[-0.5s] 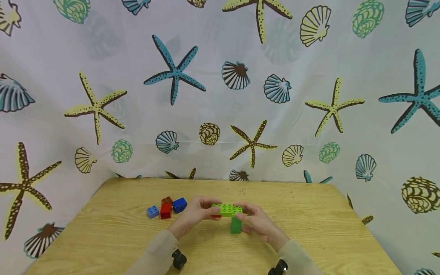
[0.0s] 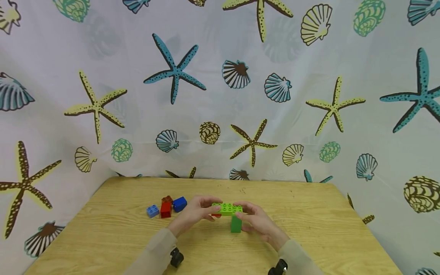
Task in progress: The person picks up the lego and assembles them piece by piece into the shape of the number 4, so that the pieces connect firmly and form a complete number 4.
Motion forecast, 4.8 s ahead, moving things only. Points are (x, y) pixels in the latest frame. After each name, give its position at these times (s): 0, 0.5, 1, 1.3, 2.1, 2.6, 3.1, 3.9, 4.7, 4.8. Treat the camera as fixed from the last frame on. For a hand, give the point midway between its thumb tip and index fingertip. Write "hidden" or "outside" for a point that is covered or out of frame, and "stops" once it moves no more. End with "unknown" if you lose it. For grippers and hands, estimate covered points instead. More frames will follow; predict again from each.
small lime green lego plate: hidden hidden hidden (188, 210) (189, 217) (194, 214) (200, 201) (212, 197) (224, 199) (225, 200)
left hand: (210, 197) (199, 193) (187, 199) (185, 203) (183, 209) (190, 205) (195, 193) (205, 189) (215, 193) (217, 194)

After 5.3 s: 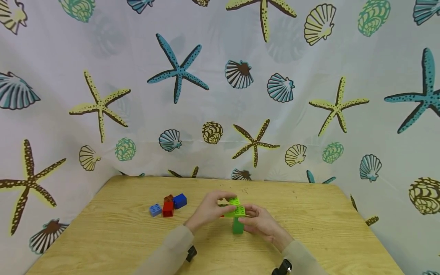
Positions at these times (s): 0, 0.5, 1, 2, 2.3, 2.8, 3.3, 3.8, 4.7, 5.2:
small lime green lego plate: (234, 202) (240, 205) stops
left hand: (225, 195) (230, 200) (230, 202) (229, 204) (228, 205) (223, 199) (212, 188) (197, 188) (183, 190) (174, 191)

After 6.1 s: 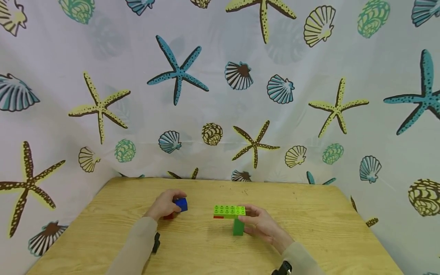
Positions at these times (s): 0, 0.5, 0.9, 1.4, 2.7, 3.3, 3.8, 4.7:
tall dark blue lego brick: (181, 205) (184, 201) (188, 195) (194, 191) (217, 196) (227, 196) (235, 199) (241, 204)
left hand: (176, 196) (180, 191) (185, 187) (190, 184) (209, 187) (218, 188) (225, 189) (231, 194)

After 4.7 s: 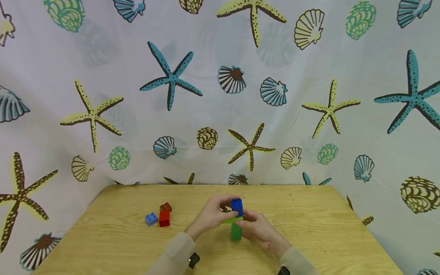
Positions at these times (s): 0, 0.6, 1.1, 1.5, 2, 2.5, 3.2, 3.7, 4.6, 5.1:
left hand: (227, 198) (227, 200) (227, 200) (226, 200) (219, 204) (217, 202) (191, 195) (173, 196) (159, 202) (160, 206)
right hand: (222, 206) (222, 206) (222, 206) (222, 206) (223, 206) (223, 197) stops

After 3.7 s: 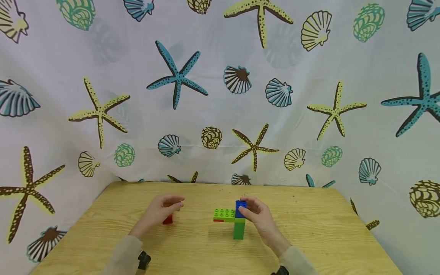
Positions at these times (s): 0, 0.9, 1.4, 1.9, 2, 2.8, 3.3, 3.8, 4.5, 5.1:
tall red lego brick: (168, 220) (168, 220) (167, 216) (169, 216) (169, 216) (184, 213) (194, 211) (205, 203) (219, 206) (219, 206)
left hand: (177, 194) (162, 200) (163, 204) (167, 207) (167, 207) (180, 203) (191, 201) (200, 195) (212, 197) (213, 196)

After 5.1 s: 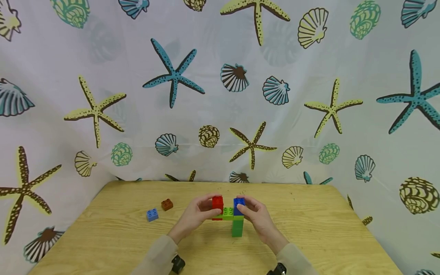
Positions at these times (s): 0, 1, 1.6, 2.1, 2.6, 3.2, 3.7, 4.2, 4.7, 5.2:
left hand: (210, 195) (210, 197) (210, 198) (204, 193) (190, 192) (174, 191) (166, 193) (166, 196) stops

